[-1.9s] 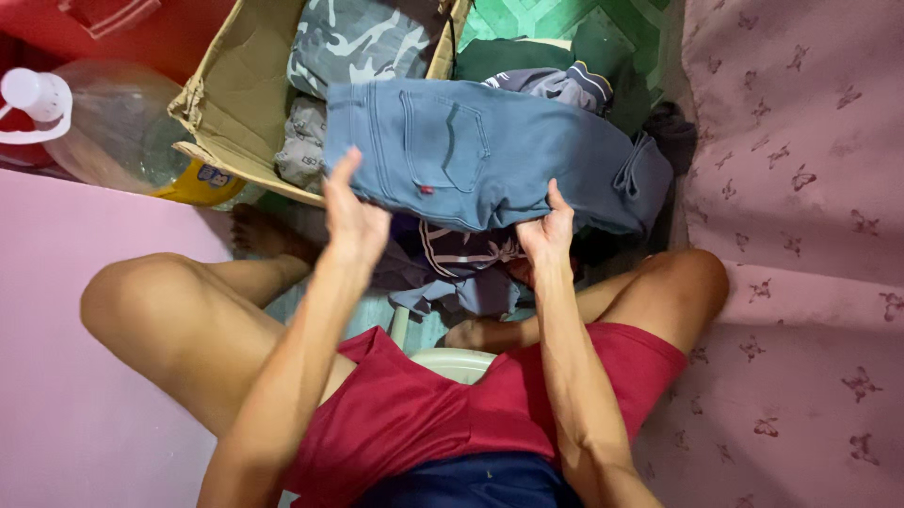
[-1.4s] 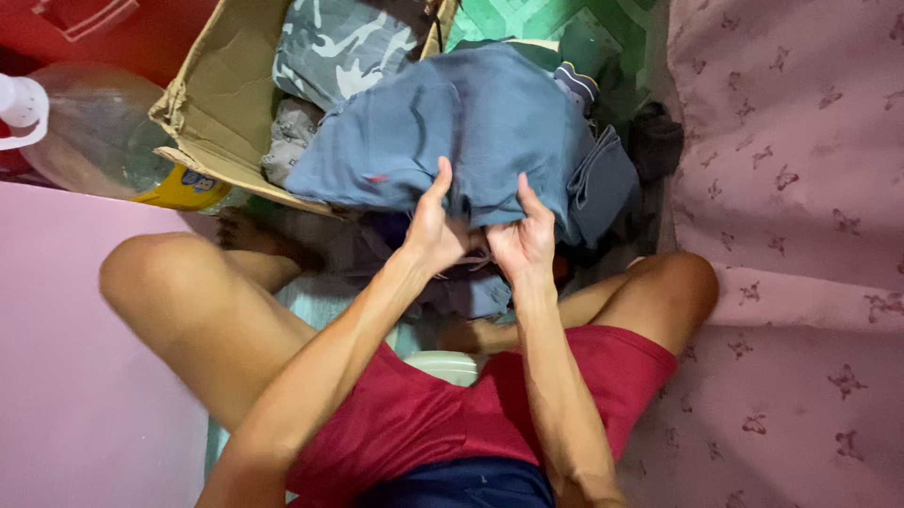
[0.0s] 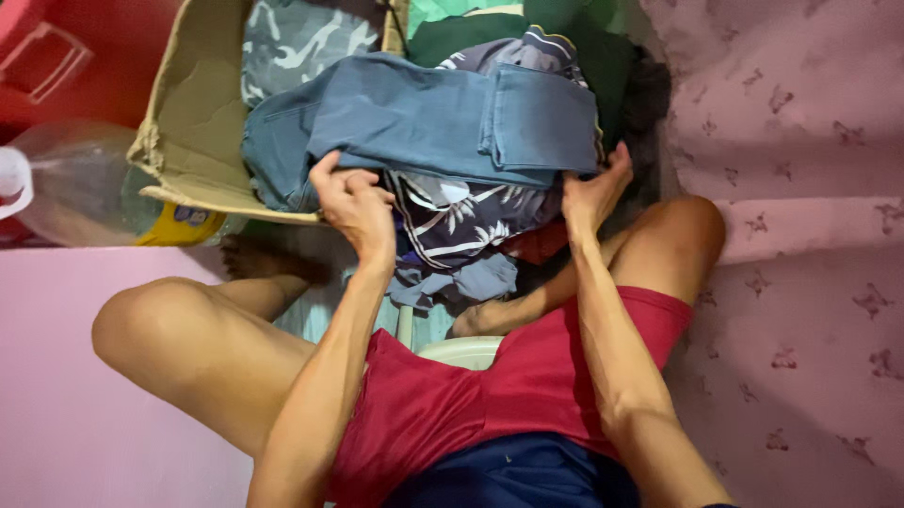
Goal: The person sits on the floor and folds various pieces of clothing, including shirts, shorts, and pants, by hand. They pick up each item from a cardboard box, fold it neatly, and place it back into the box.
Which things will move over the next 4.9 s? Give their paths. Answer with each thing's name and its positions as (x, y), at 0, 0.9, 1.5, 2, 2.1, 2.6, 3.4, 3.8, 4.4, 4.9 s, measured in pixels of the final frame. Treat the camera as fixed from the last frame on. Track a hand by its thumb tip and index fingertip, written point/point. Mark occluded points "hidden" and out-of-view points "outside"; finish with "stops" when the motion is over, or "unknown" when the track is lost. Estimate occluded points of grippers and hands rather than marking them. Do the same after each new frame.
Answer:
blue jeans: (417, 124) (445, 134) (451, 119) (456, 108) (456, 110) (447, 111) (454, 138) (450, 128) (429, 124) (425, 121)
left hand: (358, 173)/(345, 153) (502, 206)/(493, 170) (572, 168)/(570, 163) (583, 150)/(571, 81) (572, 143)/(565, 78) (589, 129)/(620, 119) (579, 220)/(579, 176) (496, 122)/(534, 141) (507, 139)/(498, 121) (541, 183)/(517, 128)
right hand: (570, 160)/(618, 140) (627, 179)/(614, 179) (580, 184)/(598, 140) (615, 149)/(606, 139) (642, 142)/(626, 136) (602, 155)/(635, 104) (626, 187)/(622, 183) (585, 173)/(589, 152) (558, 182)/(575, 143) (594, 156)/(594, 150)

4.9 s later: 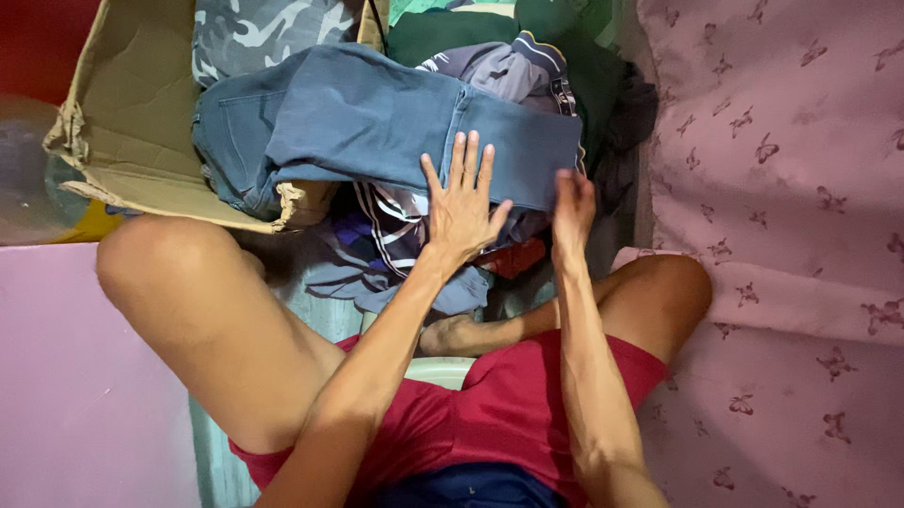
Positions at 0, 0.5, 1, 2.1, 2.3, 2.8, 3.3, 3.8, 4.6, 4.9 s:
blue jeans: (388, 124) (385, 132) (456, 148) (373, 136) (368, 145) (384, 147) (441, 99) (445, 151) (414, 145) (420, 143)
left hand: (507, 204)/(486, 144) (491, 215)/(497, 157) (541, 225)/(546, 145) (394, 144)/(378, 136) (383, 165)/(383, 206) (420, 190)/(462, 202) (238, 63)/(288, 27) (349, 146)/(381, 131) (367, 180)/(390, 177) (347, 176)/(387, 163)
right hand: (565, 177)/(566, 168) (539, 170)/(540, 158) (672, 170)/(673, 161) (483, 162)/(507, 159) (473, 165)/(475, 159) (449, 158)/(449, 124) (606, 150)/(605, 100) (591, 159)/(611, 133) (531, 117)/(549, 93) (487, 138)/(499, 139)

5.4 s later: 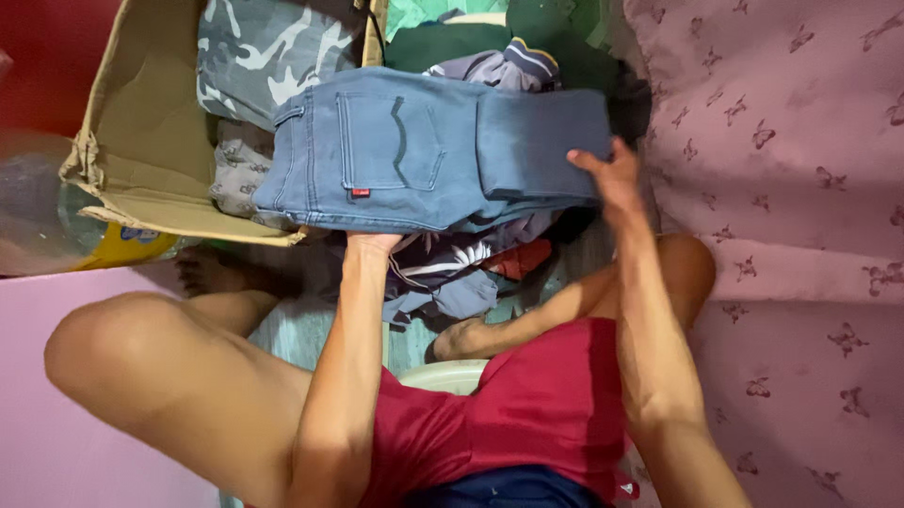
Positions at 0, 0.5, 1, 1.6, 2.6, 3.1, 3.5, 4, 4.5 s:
blue jeans: (431, 148) (550, 139) (505, 128) (494, 140) (476, 167) (363, 116) (138, 78) (164, 132) (205, 156)
left hand: (351, 176)/(385, 152) (482, 240)/(482, 262) (523, 153)/(518, 153) (455, 151)/(446, 132) (414, 172)/(401, 173) (262, 120)/(336, 112) (104, 46)/(152, 19) (168, 123)/(127, 93) (179, 144)/(152, 105)
right hand: (572, 154)/(588, 136) (671, 130)/(708, 92) (541, 140)/(543, 126) (549, 159)/(556, 152) (527, 181)/(523, 160) (501, 106)/(475, 76) (339, 45)/(317, 27) (241, 113)/(247, 111) (309, 177)/(315, 168)

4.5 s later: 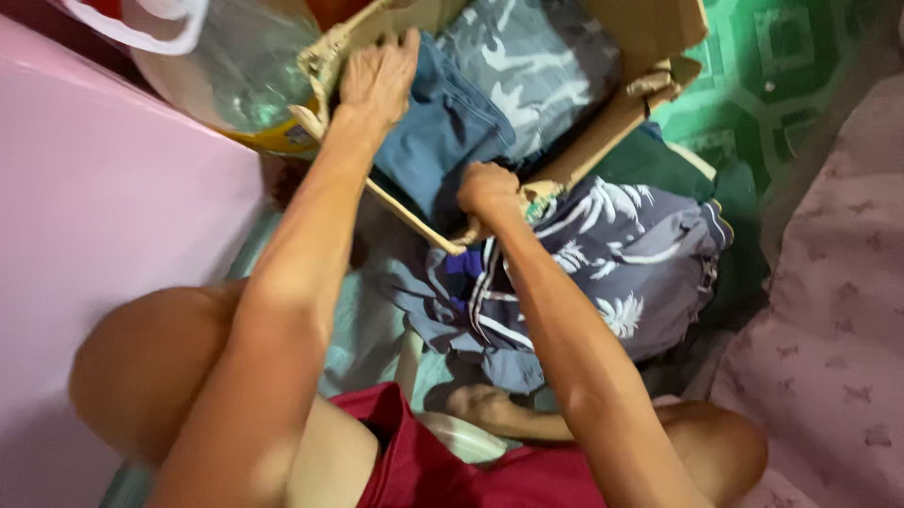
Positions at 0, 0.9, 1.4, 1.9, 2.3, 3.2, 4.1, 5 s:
blue jeans: (431, 134) (447, 145) (444, 146) (441, 151) (443, 139) (439, 129) stops
gray palm-print shorts: (607, 268) (607, 268) (607, 268) (607, 268) (607, 268) (607, 268) (611, 276) (641, 270)
left hand: (397, 91)/(405, 43) (409, 134)/(416, 85) (394, 176)/(411, 94) (410, 156)/(401, 135) (446, 215)/(425, 178) (629, 375)/(618, 355) (622, 367)/(613, 351) (655, 309)/(650, 284)
right hand: (465, 187)/(473, 181) (515, 155)/(515, 149) (492, 168)/(502, 145) (469, 182)/(469, 170) (470, 207)/(478, 183) (652, 363)/(663, 352) (682, 322)/(705, 326) (636, 383)/(666, 352)

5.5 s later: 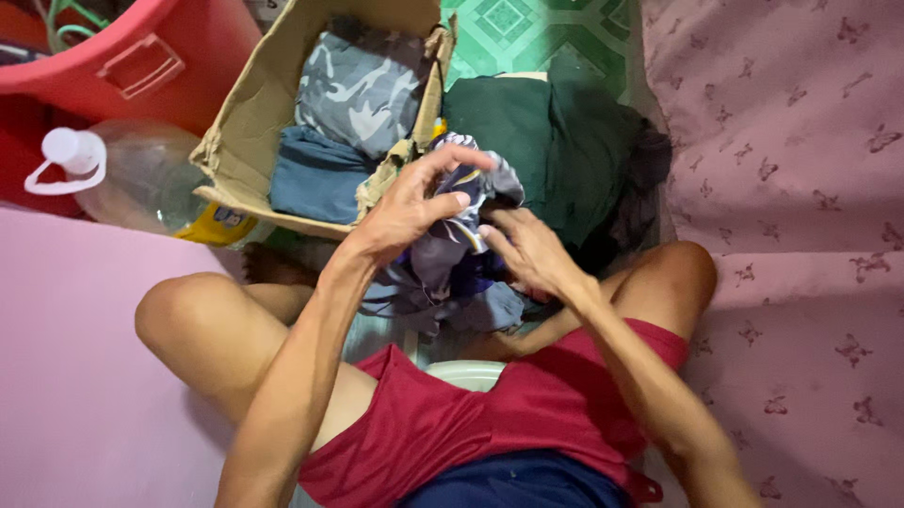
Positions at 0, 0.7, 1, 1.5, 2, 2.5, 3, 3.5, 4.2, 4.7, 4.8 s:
gray palm-print shorts: (459, 205) (429, 197) (444, 213) (509, 184) (428, 217) (468, 203) (512, 198) (510, 213) (492, 213) (468, 244) (458, 246)
left hand: (462, 204)/(482, 172) (406, 207)/(413, 204) (398, 216)/(417, 170) (401, 225)/(420, 224) (383, 198)/(402, 191) (416, 212)/(409, 197) (411, 193)/(415, 183) (358, 150)/(351, 125) (385, 149)/(361, 146) (449, 196)/(434, 175) (440, 192)/(426, 170)
right hand: (485, 232)/(486, 217) (529, 232)/(538, 208) (467, 224)/(465, 200) (621, 149)/(616, 148) (489, 267)/(461, 249) (499, 242)/(497, 221) (600, 197)/(614, 187) (666, 169)/(674, 144) (598, 149)/(617, 143) (475, 199)/(470, 169) (471, 208)/(456, 165)

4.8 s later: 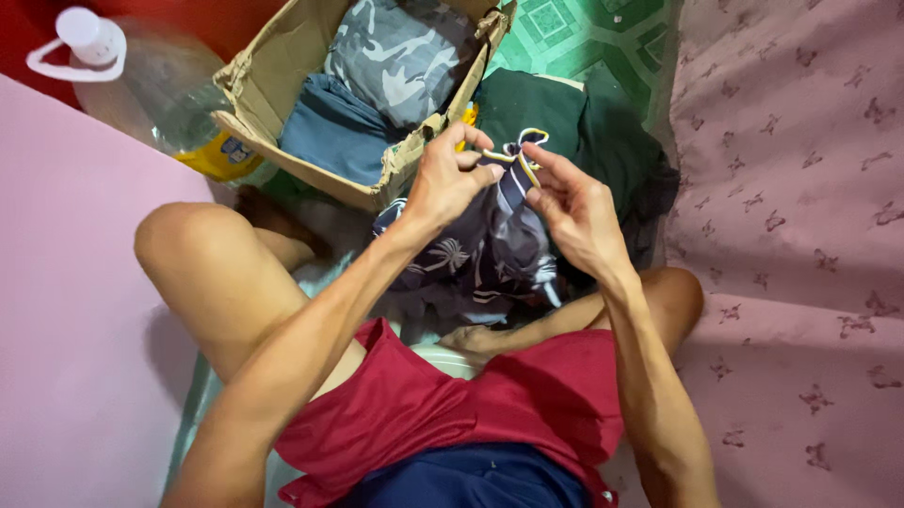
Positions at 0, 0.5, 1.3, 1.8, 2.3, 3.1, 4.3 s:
gray palm-print shorts: (487, 233) (481, 243) (488, 240) (488, 194) (517, 204) (588, 196) (651, 212)
left hand: (498, 172)/(490, 147) (499, 175)/(501, 152) (524, 181)/(522, 174) (484, 114)/(507, 100) (512, 141)/(498, 135) (539, 163)/(525, 146) (506, 230)/(504, 224)
right hand: (530, 191)/(526, 147) (517, 200)/(526, 164) (535, 183)/(547, 178) (536, 198)/(577, 158) (606, 191)/(625, 183) (659, 174)/(684, 161) (774, 193)/(751, 152)

